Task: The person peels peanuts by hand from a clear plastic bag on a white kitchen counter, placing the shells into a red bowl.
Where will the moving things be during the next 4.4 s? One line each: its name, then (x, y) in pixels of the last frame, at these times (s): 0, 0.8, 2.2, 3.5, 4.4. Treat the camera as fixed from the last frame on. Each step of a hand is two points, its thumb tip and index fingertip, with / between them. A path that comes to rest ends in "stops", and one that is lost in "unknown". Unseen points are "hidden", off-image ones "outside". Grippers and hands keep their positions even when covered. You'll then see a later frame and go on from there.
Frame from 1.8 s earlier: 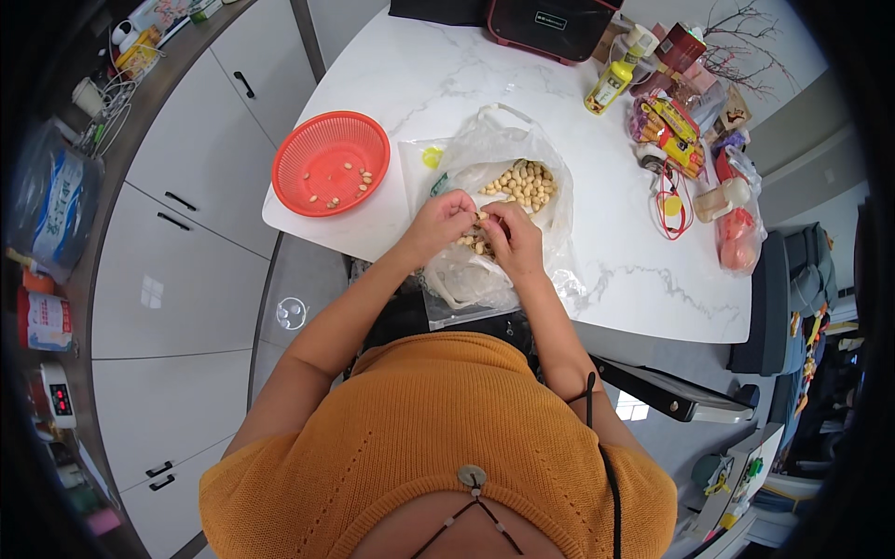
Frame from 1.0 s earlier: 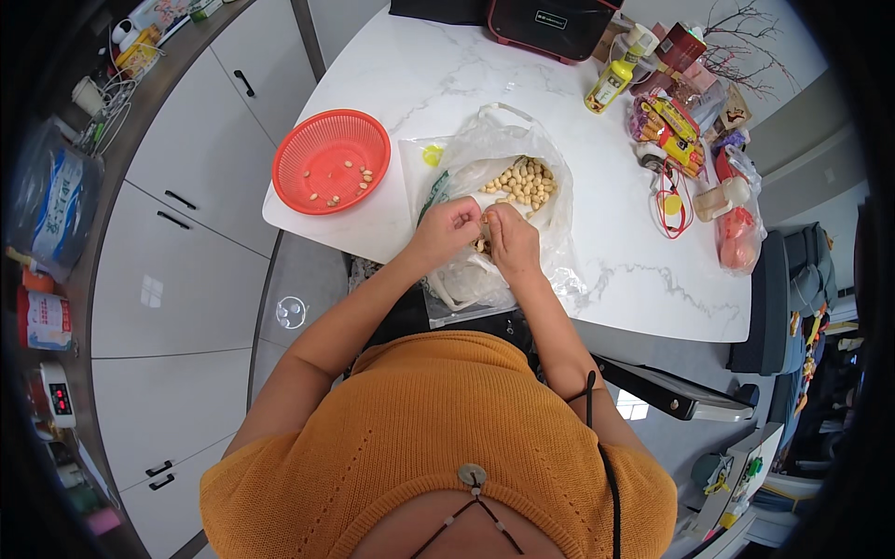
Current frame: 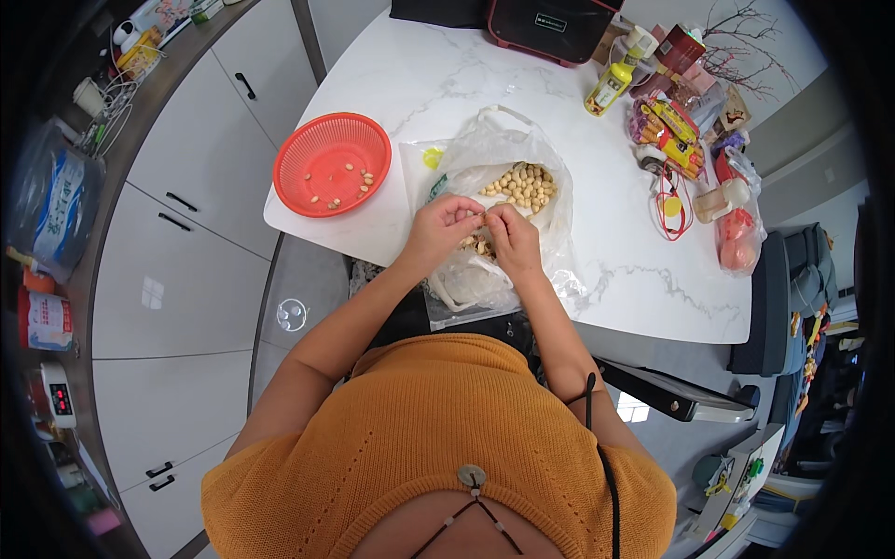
left hand: (473, 222)/(476, 212) (470, 223)/(469, 218) (466, 203)/(480, 216) (349, 148)/(353, 145) (470, 206)/(476, 198)
right hand: (488, 216)/(488, 217) (481, 222)/(481, 219) (478, 226)/(487, 214) (515, 204)/(523, 194) (517, 214)/(510, 199)

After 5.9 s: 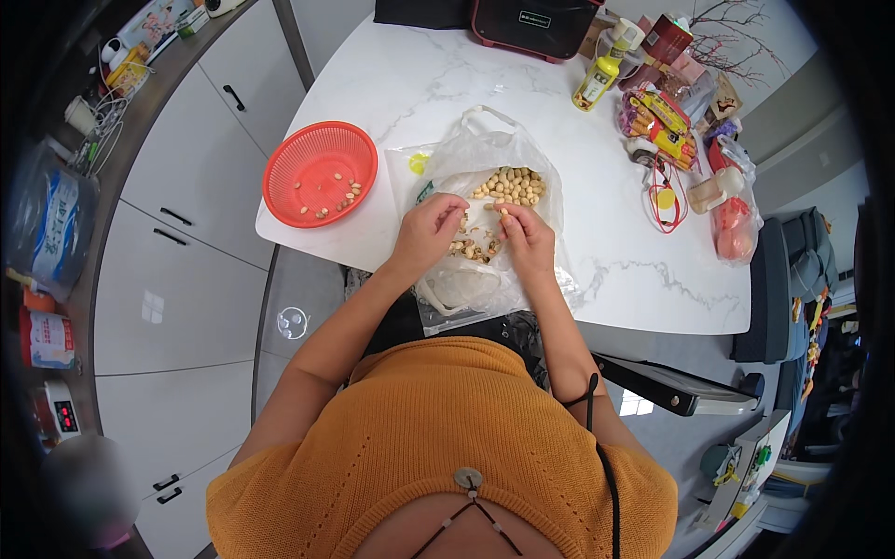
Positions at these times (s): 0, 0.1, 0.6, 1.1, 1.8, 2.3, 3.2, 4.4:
small pale peanut: (503, 212) (503, 214) (492, 219) (490, 221) (487, 219) (487, 220) hidden hidden

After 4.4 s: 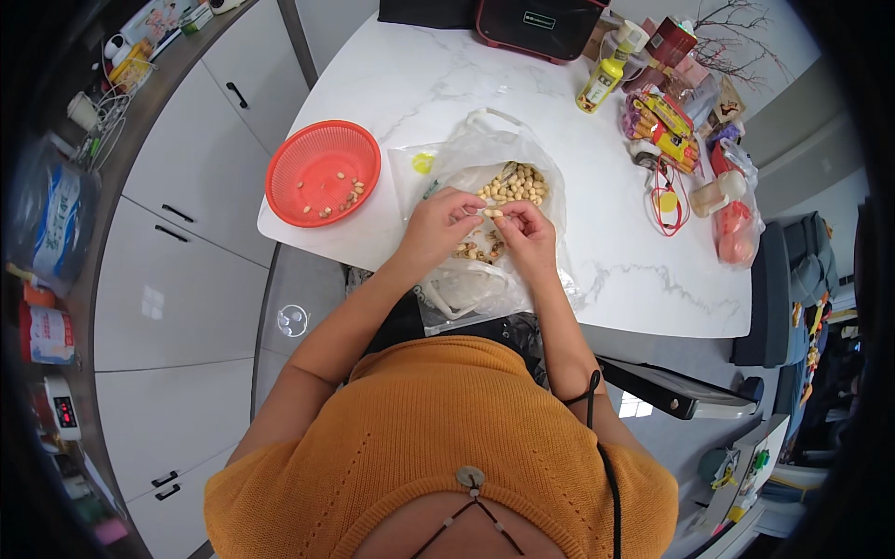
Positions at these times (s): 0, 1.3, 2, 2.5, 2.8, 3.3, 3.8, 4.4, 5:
small pale peanut: (492, 212) (487, 211) (485, 204) (481, 195) (481, 189) (482, 204) stops
left hand: (477, 220)/(481, 205) (483, 212)/(483, 206) (479, 203)/(480, 199) (477, 195)/(479, 191) (476, 191)/(478, 186) (477, 203)/(477, 202) stops
right hand: (496, 220)/(499, 213) (486, 221)/(484, 217) (484, 211)/(484, 210) (479, 205)/(477, 204) (479, 200)/(476, 203) (485, 212)/(483, 214) (485, 207)/(487, 216) stops

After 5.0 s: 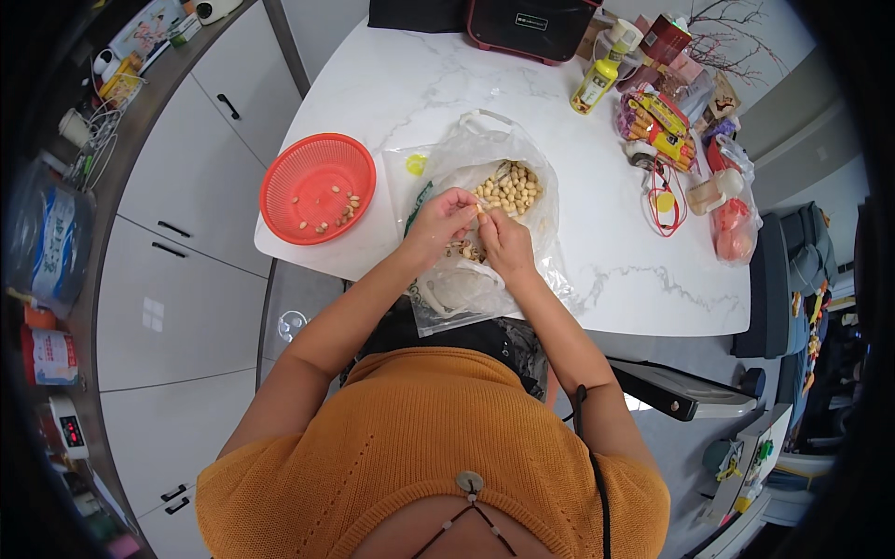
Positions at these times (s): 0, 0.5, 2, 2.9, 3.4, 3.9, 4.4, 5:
small pale peanut: (480, 210) (478, 210) (482, 212) (479, 215) (482, 218) (486, 229) (481, 220) (488, 217)
left hand: (473, 209)/(476, 207) (473, 207)/(476, 205) (473, 210)/(474, 209) (466, 211)/(477, 211) (475, 223)/(480, 219) (454, 209)/(459, 205) (332, 180)/(330, 169) (480, 226)/(482, 212)
right hand: (480, 217)/(486, 227) (483, 217)/(481, 223) (484, 221)/(488, 218) (493, 224)/(493, 216) (495, 226)/(496, 217) (484, 235)/(491, 225) (483, 229)/(483, 223) (489, 226)/(485, 224)

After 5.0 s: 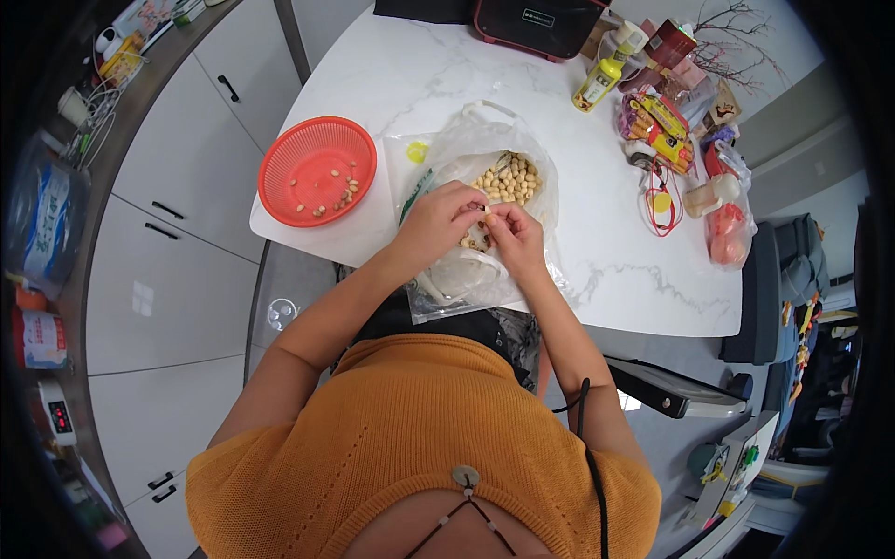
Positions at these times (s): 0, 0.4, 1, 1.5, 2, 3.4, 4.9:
left hand: (479, 216)/(481, 203) (477, 217)/(476, 211) (473, 224)/(474, 210) (475, 219)/(476, 214) (474, 221)/(470, 222) (476, 221)/(476, 217) (465, 201)/(479, 201)

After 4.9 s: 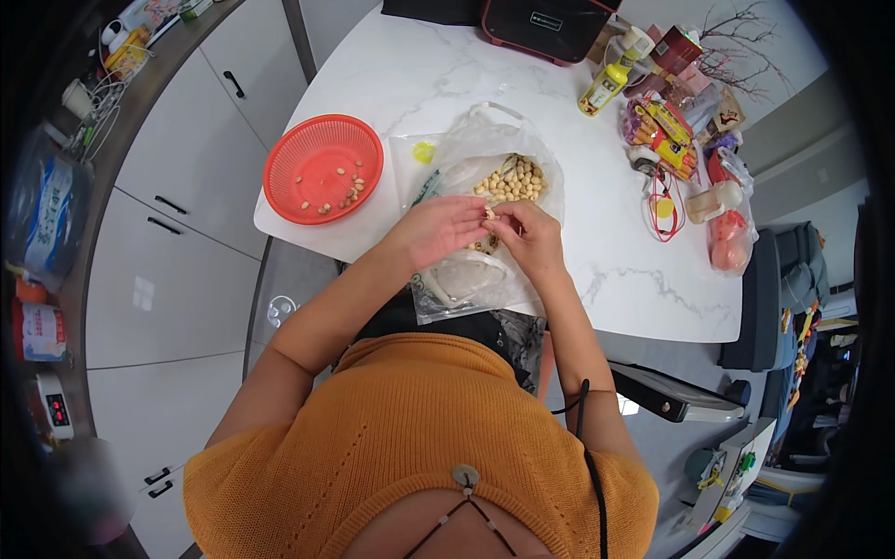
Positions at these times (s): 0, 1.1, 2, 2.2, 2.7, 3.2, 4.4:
left hand: (471, 201)/(485, 202) (481, 220)/(485, 212) (481, 221)/(479, 220) (478, 220)/(476, 220) (467, 209)/(473, 204) (474, 211)/(485, 213) (477, 216)/(484, 220)

